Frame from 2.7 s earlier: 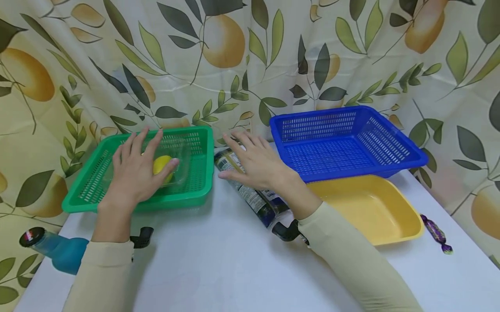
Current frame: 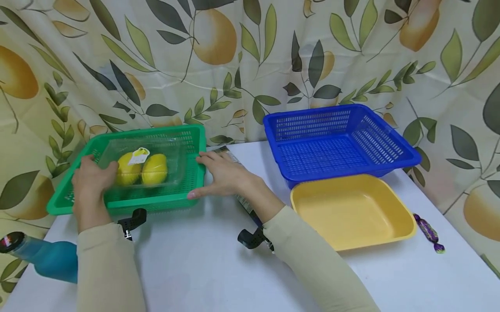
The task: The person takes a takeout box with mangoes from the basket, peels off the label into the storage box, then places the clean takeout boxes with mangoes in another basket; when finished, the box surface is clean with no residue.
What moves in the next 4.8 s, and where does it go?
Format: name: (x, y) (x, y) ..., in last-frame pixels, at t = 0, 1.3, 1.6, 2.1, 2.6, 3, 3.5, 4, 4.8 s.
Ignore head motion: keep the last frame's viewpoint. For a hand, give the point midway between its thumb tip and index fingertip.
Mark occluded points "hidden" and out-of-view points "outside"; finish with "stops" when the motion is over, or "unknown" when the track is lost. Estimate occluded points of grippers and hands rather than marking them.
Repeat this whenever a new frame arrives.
clear plastic takeout box with two mangoes: (141, 164) (132, 144) (137, 136) (159, 140) (185, 144) (199, 156) (221, 172) (228, 200) (239, 234)
white sticker label with mango picture: (139, 156) (133, 134) (137, 126) (155, 130) (179, 136) (193, 146) (212, 162) (222, 189) (230, 222)
left hand: (109, 158) (92, 129) (96, 124) (117, 127) (146, 133) (162, 145) (176, 164) (185, 207) (193, 238)

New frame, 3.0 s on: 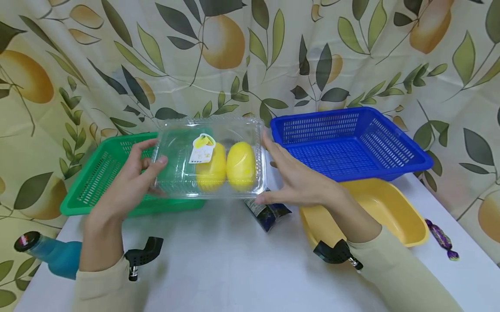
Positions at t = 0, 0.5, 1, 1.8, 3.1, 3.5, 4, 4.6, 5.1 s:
clear plastic takeout box with two mangoes: (209, 159) (230, 175) (239, 203) (248, 237) (237, 256) (232, 261) stops
white sticker label with mango picture: (202, 149) (220, 165) (230, 192) (238, 225) (228, 247) (225, 254) stops
left hand: (171, 148) (185, 167) (194, 209) (202, 240) (195, 262) (197, 260) (205, 258) (211, 255) (211, 256)
right hand: (268, 164) (289, 179) (301, 201) (309, 235) (296, 254) (293, 251) (290, 248) (285, 239) unknown

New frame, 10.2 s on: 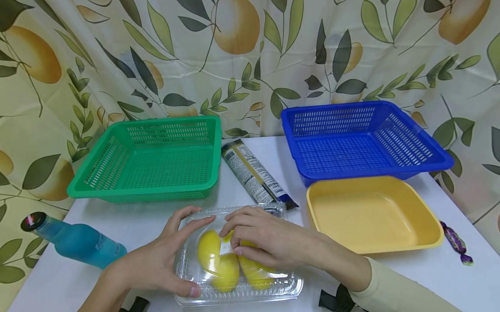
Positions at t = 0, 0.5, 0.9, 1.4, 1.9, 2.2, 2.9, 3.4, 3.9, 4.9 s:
white sticker label with mango picture: (227, 243) (226, 243) (226, 242) (226, 241) (226, 239) (227, 235) (251, 224) (279, 214) (303, 216) (344, 209)
right hand: (243, 251) (243, 250) (242, 248) (242, 247) (243, 247) (247, 238) (275, 230) (302, 221) (326, 215) (359, 201)

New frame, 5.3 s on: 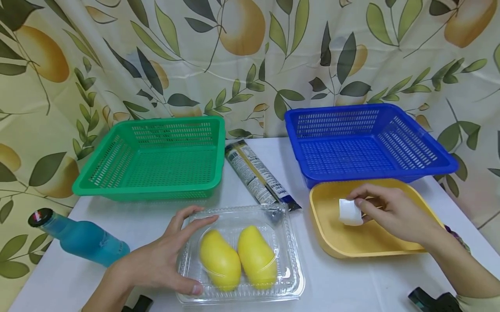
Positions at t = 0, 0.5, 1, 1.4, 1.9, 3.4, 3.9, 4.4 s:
left hand: (220, 249) (220, 248) (220, 248) (221, 247) (220, 248) (217, 248) (210, 255) (211, 257)
right hand: (361, 202) (361, 203) (361, 199) (360, 200) (347, 208) (291, 234) (286, 245) (288, 257)

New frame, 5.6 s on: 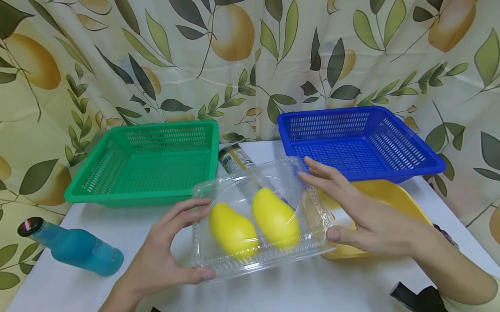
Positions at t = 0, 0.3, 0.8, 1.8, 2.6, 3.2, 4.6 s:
clear plastic takeout box with two mangoes: (262, 219) (285, 202) (315, 165) (348, 133) (352, 139) (348, 146) (343, 153)
left hand: (223, 239) (247, 223) (284, 188) (321, 142) (331, 143) (334, 149) (304, 148)
right hand: (318, 204) (339, 177) (373, 150) (398, 133) (395, 138) (382, 147) (380, 140)

